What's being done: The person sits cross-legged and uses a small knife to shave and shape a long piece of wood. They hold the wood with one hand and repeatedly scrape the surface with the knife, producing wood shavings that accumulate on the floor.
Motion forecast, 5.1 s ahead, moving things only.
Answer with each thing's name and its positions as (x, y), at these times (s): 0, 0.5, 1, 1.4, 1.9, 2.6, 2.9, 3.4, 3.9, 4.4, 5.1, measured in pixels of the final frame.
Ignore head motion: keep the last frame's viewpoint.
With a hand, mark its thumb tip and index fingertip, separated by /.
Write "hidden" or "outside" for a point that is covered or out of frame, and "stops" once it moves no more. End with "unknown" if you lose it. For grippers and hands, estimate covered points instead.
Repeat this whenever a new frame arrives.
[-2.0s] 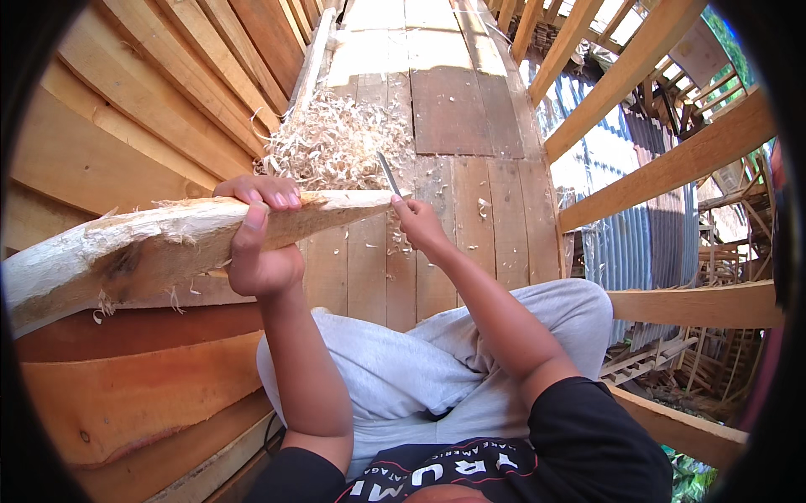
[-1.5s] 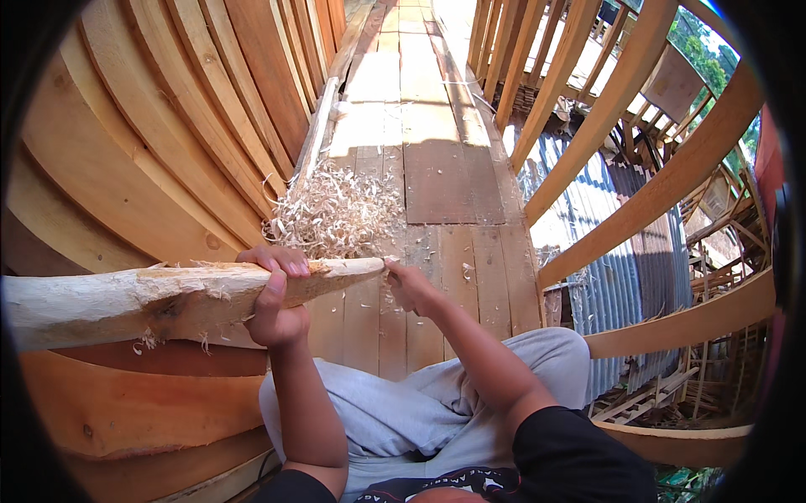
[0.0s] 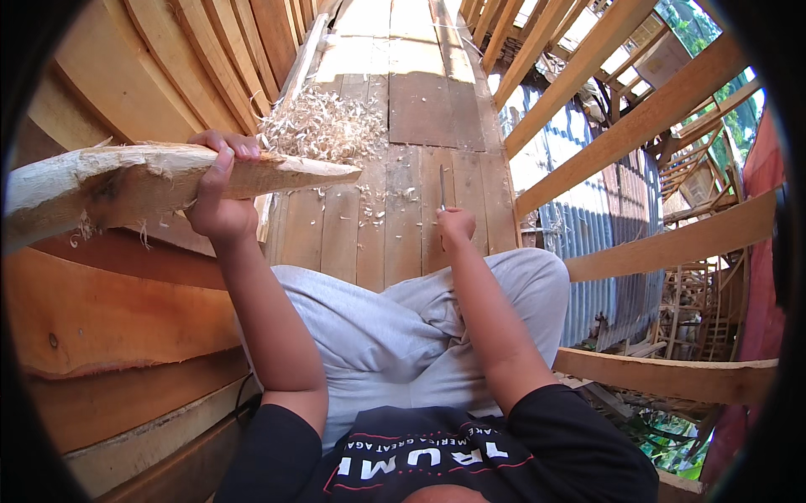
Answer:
long tapered piece of wood: (170, 179) (172, 177) (180, 176) (183, 173) (191, 162) (190, 162) (185, 169) (179, 172) (184, 173) (214, 170) (173, 182)
small knife: (443, 206) (406, 241) (410, 206) (420, 176) (426, 162) (439, 213) (427, 199) (428, 215) (437, 206) (504, 221) (421, 159)
left hand: (221, 158)/(222, 142) (217, 158)/(218, 146) (219, 161)/(220, 144) (221, 159)/(224, 142) (236, 153)/(237, 139) (232, 153)/(235, 136) (224, 159)/(226, 144) (213, 164)/(216, 148) (208, 164)/(212, 148) (220, 161)/(225, 144) (207, 167)/(207, 153)
right hand: (437, 210)/(444, 211) (424, 236)/(416, 229) (432, 201)/(426, 193) (441, 181)/(437, 171) (451, 159)/(445, 149) (458, 202)/(450, 196) (449, 193)/(446, 186) (447, 202)/(443, 196) (457, 198)/(451, 186) (525, 203)/(523, 200) (426, 183)/(439, 165)

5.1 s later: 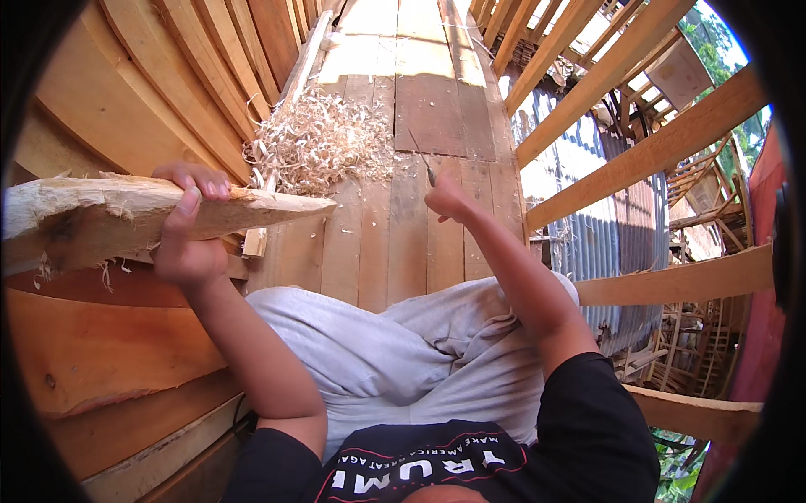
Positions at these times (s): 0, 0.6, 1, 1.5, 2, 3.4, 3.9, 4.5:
long tapered piece of wood: (151, 216) (136, 220) (132, 221) (122, 232) (121, 245) (184, 187) (208, 166) (203, 156)
small knife: (427, 169) (367, 201) (402, 198) (389, 181) (377, 186) (378, 200) (376, 190) (372, 188)
left hand: (186, 199)/(188, 181) (178, 201)/(178, 184) (177, 205)/(175, 185) (159, 219)/(160, 198) (145, 234)/(144, 208) (294, 175)/(288, 166) (293, 178)/(293, 161) (294, 178)/(305, 151)
right hand: (432, 195)/(446, 175) (365, 220)/(367, 199) (389, 214)/(403, 190) (413, 194)/(403, 180) (404, 195)/(388, 187) (378, 199)/(378, 219) (385, 199)/(389, 224) (383, 198)/(386, 221)

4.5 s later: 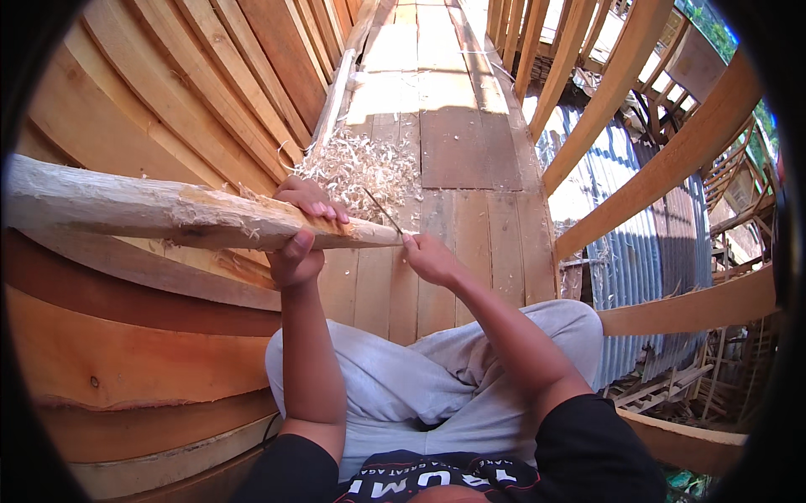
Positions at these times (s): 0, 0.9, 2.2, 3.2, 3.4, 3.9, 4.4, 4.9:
long tapered piece of wood: (227, 220) (218, 222) (205, 232) (249, 277) (258, 278) (258, 270) (264, 261) (247, 257)
small knife: (397, 228) (362, 211) (338, 224) (378, 218) (398, 216) (364, 223) (405, 215) (375, 218)
left hand: (303, 236)/(313, 210) (287, 210)/(286, 199) (213, 256)/(194, 192) (285, 258)/(271, 243) (291, 260)/(272, 243) (268, 253)/(259, 240) (270, 249)/(266, 216) (243, 246)/(243, 233)
right hand: (406, 237)/(412, 258) (379, 229)/(387, 248) (374, 244)/(385, 259) (407, 216)/(406, 242) (417, 219)/(411, 240) (397, 220)/(398, 246) (425, 215)/(421, 239) (398, 223)/(399, 248)

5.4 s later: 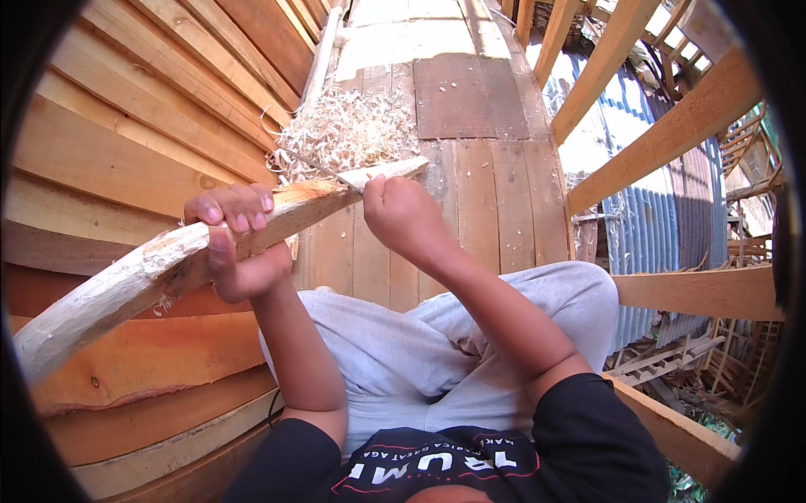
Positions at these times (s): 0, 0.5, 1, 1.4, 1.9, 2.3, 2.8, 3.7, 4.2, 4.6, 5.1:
long tapered piece of wood: (208, 248) (210, 243) (214, 246) (210, 248) (215, 247) (210, 242) (210, 241) (211, 267) (197, 213) (189, 259) (189, 248)
small knife: (346, 184) (378, 174) (388, 170) (390, 173) (375, 177) (371, 178) (419, 163) (433, 173) (423, 172) (385, 192) (373, 190)
left hand: (215, 238)/(215, 221) (224, 220)/(220, 204) (230, 233)/(224, 215) (225, 238)/(221, 217) (225, 248)/(217, 226) (214, 238)/(211, 218) (223, 238)/(218, 216) (242, 291)/(228, 239) (211, 219)/(196, 175) (198, 232)/(186, 223) (174, 228)/(180, 217)
right hand: (377, 180)/(384, 207) (401, 163)/(402, 194) (407, 176)/(408, 199) (415, 172)/(415, 197) (393, 170)/(399, 193) (400, 169)/(403, 196) (436, 174)/(435, 194) (446, 182)/(448, 198) (436, 180)/(438, 198) (397, 189)/(405, 222) (374, 193)/(383, 214)

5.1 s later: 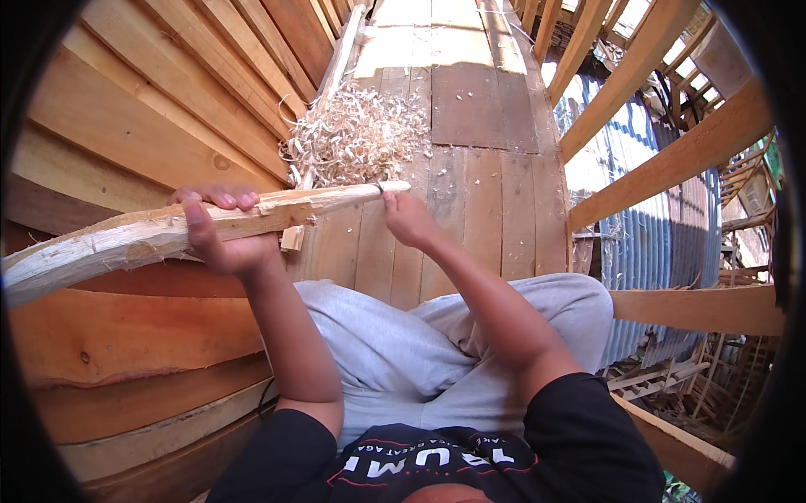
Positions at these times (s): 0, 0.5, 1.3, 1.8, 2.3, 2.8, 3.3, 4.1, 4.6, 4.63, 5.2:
long tapered piece of wood: (201, 229) (210, 226) (218, 212) (210, 216) (213, 204) (215, 204) (217, 203) (230, 197) (242, 192) (238, 196) (235, 199)
small knife: (380, 190) (358, 193) (417, 187) (409, 190) (355, 188) (377, 187) (400, 184) (382, 186) (425, 186) (420, 187) (375, 190)
left hand: (190, 206)/(194, 197) (182, 201)/(202, 198) (189, 191)/(208, 193) (271, 231)/(252, 150) (279, 173)/(272, 179) (274, 172)/(269, 181) (279, 171)/(276, 179) (284, 167)/(276, 175) (284, 162)/(280, 169) (281, 165)/(277, 171) (282, 171)/(270, 177)
right hand: (382, 193)/(387, 215) (367, 197)/(376, 218) (420, 193)/(427, 210) (413, 190)/(419, 208) (370, 189)/(379, 211) (385, 196)/(395, 212) (403, 193)/(410, 209) (387, 187)/(399, 209) (430, 193)/(434, 216) (424, 193)/(428, 216) (382, 194)/(398, 219)

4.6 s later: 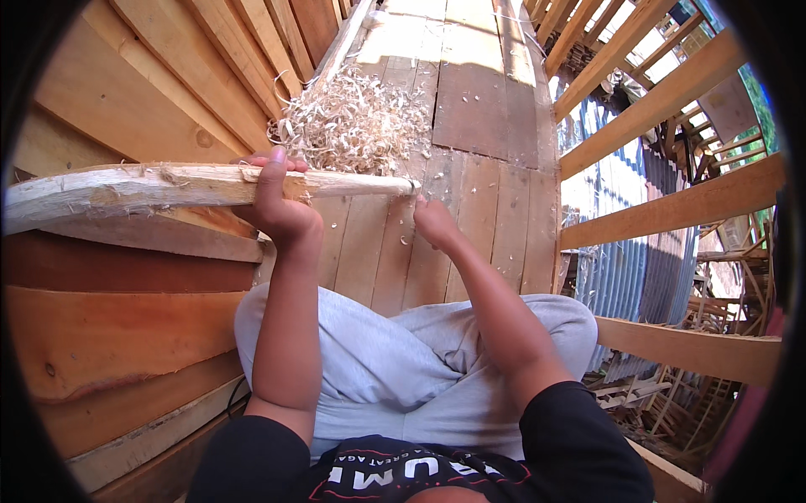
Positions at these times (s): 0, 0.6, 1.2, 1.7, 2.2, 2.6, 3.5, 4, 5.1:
long tapered piece of wood: (220, 185) (216, 188) (216, 182) (210, 176) (175, 165) (167, 130) (166, 132) (184, 149) (214, 157)
small knife: (413, 189) (368, 188) (385, 175) (403, 183) (403, 189) (406, 191) (421, 191) (417, 188) (424, 186)
left hand: (274, 153)/(267, 160) (275, 161)/(259, 165) (284, 160)/(267, 160) (299, 162)/(277, 157) (306, 158)/(278, 154) (311, 144)/(287, 142) (293, 142)/(273, 139) (291, 141)/(272, 148) (281, 133)/(269, 144)
right hand: (416, 196)/(417, 221) (376, 194)/(388, 222) (391, 187)/(396, 217) (410, 191)/(411, 222) (408, 192)/(410, 217) (408, 190)/(408, 213) (412, 209)/(408, 217) (414, 193)/(406, 203) (424, 168)/(426, 195)

